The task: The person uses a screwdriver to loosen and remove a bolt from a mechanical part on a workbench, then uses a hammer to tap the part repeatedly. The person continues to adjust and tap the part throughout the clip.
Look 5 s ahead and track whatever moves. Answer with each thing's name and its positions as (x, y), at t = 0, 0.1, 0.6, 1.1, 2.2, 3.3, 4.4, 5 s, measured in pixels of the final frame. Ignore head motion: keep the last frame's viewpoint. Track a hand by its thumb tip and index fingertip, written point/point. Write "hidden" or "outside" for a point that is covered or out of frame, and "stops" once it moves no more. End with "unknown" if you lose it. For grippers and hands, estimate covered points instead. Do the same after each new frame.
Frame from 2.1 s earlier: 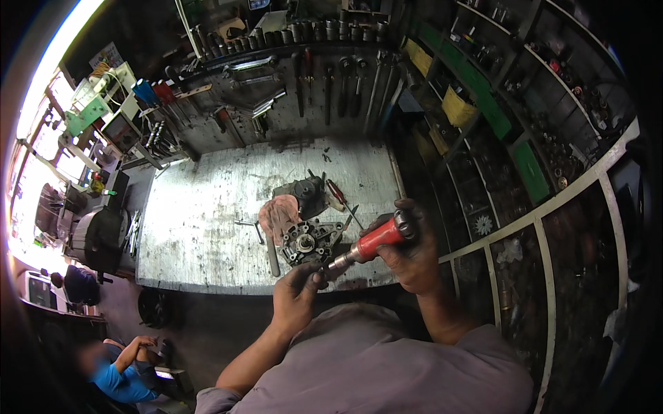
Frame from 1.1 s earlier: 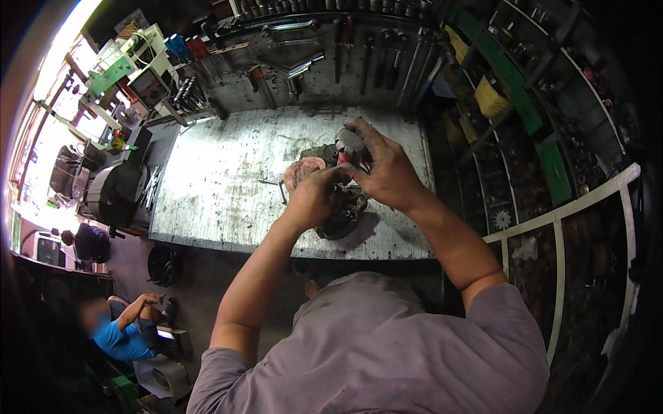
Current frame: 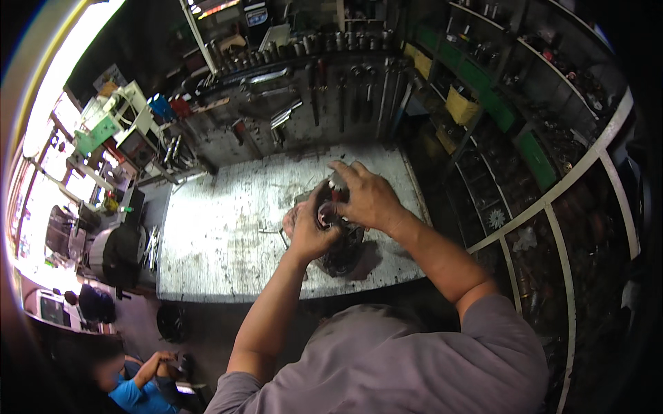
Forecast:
red-handled impact screwdriver: (331, 202) (336, 195) (324, 202) (318, 200) (299, 215) (308, 226) (313, 237) (313, 230)
claw hammer: (408, 89) (408, 89) (412, 86) (468, 108) (392, 229) (326, 154) (300, 205) (319, 153)
left hand: (338, 222)/(325, 181) (348, 211)/(331, 167) (336, 202)/(322, 185) (338, 198)/(320, 183) (317, 206)/(293, 198) (325, 237)/(318, 223) (334, 241)/(327, 220) (328, 244)/(324, 227)
right hand: (327, 205)/(336, 162) (327, 198)/(336, 153) (392, 98)/(405, 98) (464, 98)/(453, 98) (392, 249)/(388, 240) (345, 180)/(338, 152) (325, 229)/(313, 223) (328, 214)/(327, 202)

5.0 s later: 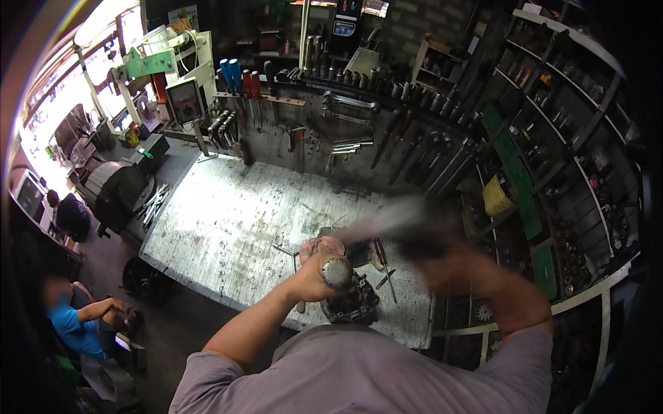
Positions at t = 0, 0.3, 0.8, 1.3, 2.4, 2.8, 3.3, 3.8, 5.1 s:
red-handled impact screwdriver: (336, 273) (324, 269) (328, 273) (334, 269) (319, 258) (326, 253) (284, 277) (288, 286) (306, 263)
claw hammer: (406, 228) (363, 262) (371, 261) (396, 238) (393, 320) (358, 337) (392, 262) (369, 256) (383, 279)
left hand: (345, 293)/(347, 274) (338, 290)/(348, 253) (354, 282)/(354, 258) (351, 286)/(350, 266) (336, 277)/(339, 265) (343, 273)/(347, 264) (309, 292)/(302, 276) (313, 300)/(307, 294) (327, 273)/(317, 269)
right hand: (374, 277)/(373, 262) (366, 285)/(364, 276) (372, 276)/(363, 265) (399, 267)/(385, 250) (386, 332)/(382, 320) (358, 348)/(359, 344) (383, 275)/(383, 264) (356, 266)/(360, 248) (370, 286)/(375, 273)

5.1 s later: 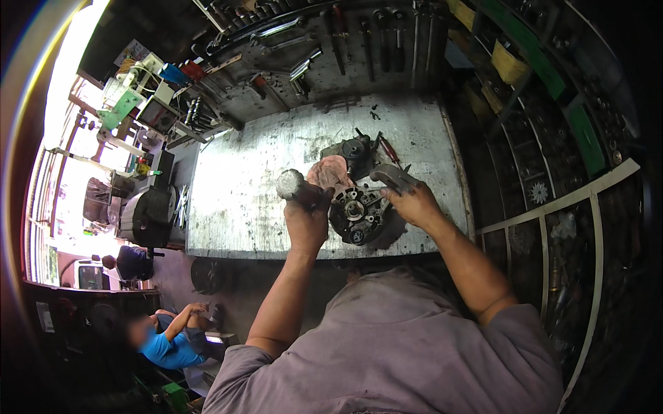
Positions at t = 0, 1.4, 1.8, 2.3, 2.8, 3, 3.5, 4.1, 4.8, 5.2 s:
red-handled impact screwdriver: (301, 190) (311, 193) (302, 182) (322, 163) (344, 161) (348, 164) (352, 160) (350, 165) (346, 161) (319, 163)
claw hammer: (395, 179) (400, 191) (403, 195) (406, 213) (423, 145) (399, 105) (387, 92) (367, 119) (425, 154) (420, 186)
left hand: (327, 193)/(314, 192) (338, 197)/(325, 196) (325, 182)/(318, 177) (343, 164)/(334, 155) (363, 160)/(341, 148) (375, 164)/(356, 147) (375, 165)/(365, 151) (371, 179)/(366, 163) (354, 185)/(349, 172) (334, 176)/(336, 171)
right hand: (382, 191)/(385, 175) (387, 201)/(388, 182) (389, 205)/(389, 185) (395, 217)/(397, 208) (411, 160)/(406, 144) (385, 139)/(381, 118) (377, 120)/(370, 109) (373, 123)/(367, 115) (410, 175)/(404, 157) (410, 204)/(407, 190)

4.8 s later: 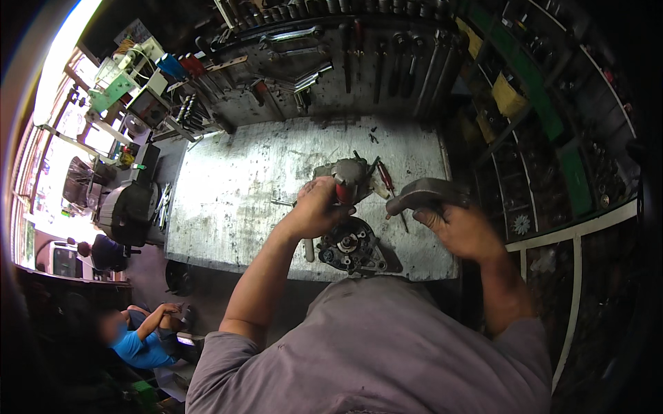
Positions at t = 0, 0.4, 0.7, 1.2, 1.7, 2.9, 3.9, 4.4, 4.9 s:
red-handled impact screwdriver: (343, 186) (317, 187) (285, 226) (278, 233) (294, 207) (327, 214) (298, 204) (304, 211) (298, 210)
claw hammer: (430, 197) (417, 223) (413, 236) (404, 257) (417, 255) (421, 238) (421, 247) stops
left hand: (349, 212)/(344, 198) (331, 203)/(333, 198) (301, 244)/(305, 232) (305, 242)/(296, 234) (314, 218)/(310, 212) (328, 220)/(328, 201) (322, 218)/(319, 209) (326, 218)/(322, 215) (324, 217)/(319, 218)
right hand: (413, 216)/(409, 197) (405, 241)/(403, 225) (401, 254)/(401, 228) (387, 272)/(400, 257) (399, 266)/(412, 257) (406, 250)/(408, 226) (407, 257)/(415, 244) (409, 259)/(417, 249) (407, 259)/(416, 249)

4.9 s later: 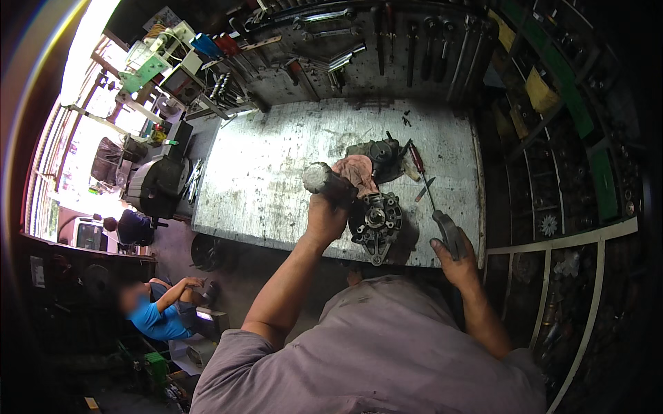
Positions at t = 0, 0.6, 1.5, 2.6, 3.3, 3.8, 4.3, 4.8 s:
red-handled impact screwdriver: (328, 184) (334, 178) (363, 179) (371, 176) (338, 179) (354, 161) (324, 157) (319, 186)
claw hammer: (448, 234) (450, 221) (362, 142) (396, 175) (443, 233) (446, 241) (447, 243) (442, 236)
left hand: (353, 193)/(349, 194) (358, 175)/(342, 165) (379, 187)/(371, 170) (374, 204)/(378, 177) (364, 193)/(358, 175) (373, 181)/(373, 174) (346, 176)/(343, 158) (339, 202)/(338, 194)
right hand: (433, 242)/(443, 234) (435, 229)/(435, 211) (366, 156)/(350, 142) (390, 200)/(379, 182) (428, 243)/(427, 231) (428, 250)/(427, 236) (429, 252)/(430, 238) (424, 246)/(422, 232)

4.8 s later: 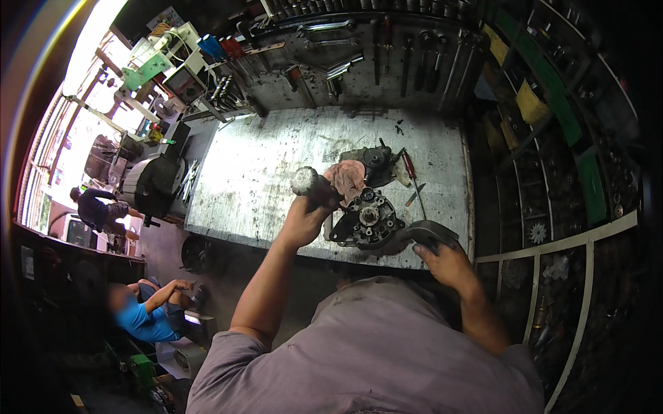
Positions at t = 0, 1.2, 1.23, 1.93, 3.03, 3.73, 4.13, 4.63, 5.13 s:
red-handled impact screwdriver: (314, 187) (345, 163) (347, 161) (375, 172) (378, 168) (377, 174) (355, 172) (339, 172) (302, 167)
claw hammer: (432, 236) (440, 216) (439, 214) (400, 149) (395, 133) (481, 64) (448, 146) (440, 209) (439, 211)
left hand: (333, 203)/(332, 195) (365, 171)/(354, 152) (366, 168)/(353, 147) (390, 185)/(385, 167) (392, 169)/(377, 154) (396, 180)/(387, 173) (373, 185)/(370, 169) (354, 188)/(357, 178) (302, 179)/(296, 171)
right hand: (415, 246)/(412, 232) (426, 226)/(424, 208) (426, 226)/(424, 207) (394, 168)/(390, 156) (388, 155)/(384, 143) (419, 102)/(399, 78) (434, 163)/(433, 146) (441, 223)/(443, 201) (432, 235)/(445, 212)

